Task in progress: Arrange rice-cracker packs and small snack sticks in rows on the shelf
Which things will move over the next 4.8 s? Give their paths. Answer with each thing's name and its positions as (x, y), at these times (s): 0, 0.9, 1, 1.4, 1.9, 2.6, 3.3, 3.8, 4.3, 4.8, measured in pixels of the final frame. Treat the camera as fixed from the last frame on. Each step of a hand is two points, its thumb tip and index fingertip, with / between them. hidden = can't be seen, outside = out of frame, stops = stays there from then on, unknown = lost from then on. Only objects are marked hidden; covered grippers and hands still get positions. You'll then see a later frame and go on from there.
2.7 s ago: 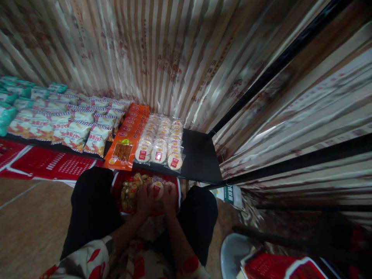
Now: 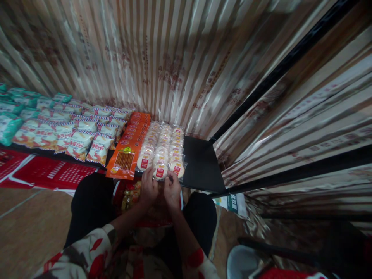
round rice-cracker pack with red label: (160, 171) (161, 165) (160, 166) (161, 165) stops
left hand: (154, 178)/(155, 169) (162, 174)/(163, 164) (162, 174)/(163, 164) (163, 173)/(163, 162) (164, 171)/(164, 161) stops
right hand: (168, 178)/(167, 172) (171, 177)/(166, 173) (173, 177)/(168, 172) (175, 167)/(178, 159) (173, 166)/(175, 157) (173, 165)/(175, 157) (172, 167)/(184, 158) (172, 167)/(179, 158) stops

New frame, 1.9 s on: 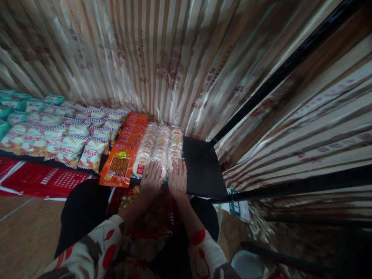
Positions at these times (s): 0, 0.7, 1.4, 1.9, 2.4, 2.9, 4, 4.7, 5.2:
left hand: (161, 177)/(161, 166) (161, 176)/(162, 165) (161, 176)/(160, 165) (162, 176)/(161, 165) (161, 176)/(162, 164) (161, 175)/(161, 163) (155, 179)/(153, 167) (144, 171)/(145, 160) (145, 176)/(148, 164)
right hand: (171, 171)/(174, 161) (171, 170)/(173, 161) (170, 172)/(182, 162) (169, 172)/(177, 162) (170, 172)/(177, 163) (169, 172)/(177, 163) (166, 177)/(170, 166) unknown

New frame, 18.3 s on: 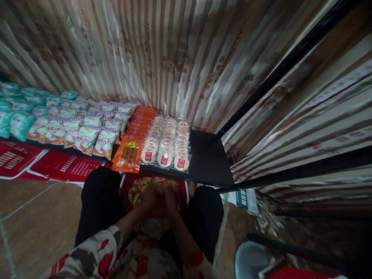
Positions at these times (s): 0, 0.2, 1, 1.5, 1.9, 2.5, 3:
small yellow snack stick packet: hidden hidden (165, 188) (167, 192) (176, 190) (193, 178) (202, 168)
left hand: (155, 196)/(158, 187) (155, 196)/(158, 185) (157, 199)/(163, 187) (168, 201)/(164, 198) (177, 197)/(173, 192) (192, 185)/(190, 181) (198, 176)/(200, 171)

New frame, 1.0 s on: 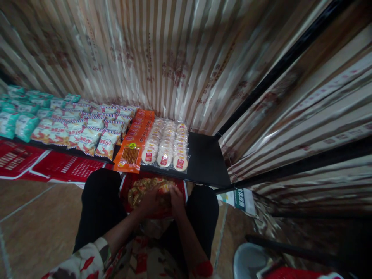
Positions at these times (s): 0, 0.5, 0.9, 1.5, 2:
small yellow snack stick packet: (165, 188) (167, 191) (175, 189) (192, 177) (200, 169)
left hand: (157, 198)/(163, 186) (167, 200)/(164, 197) (177, 196)/(172, 192) (191, 184)/(189, 181) (196, 176)/(198, 171)

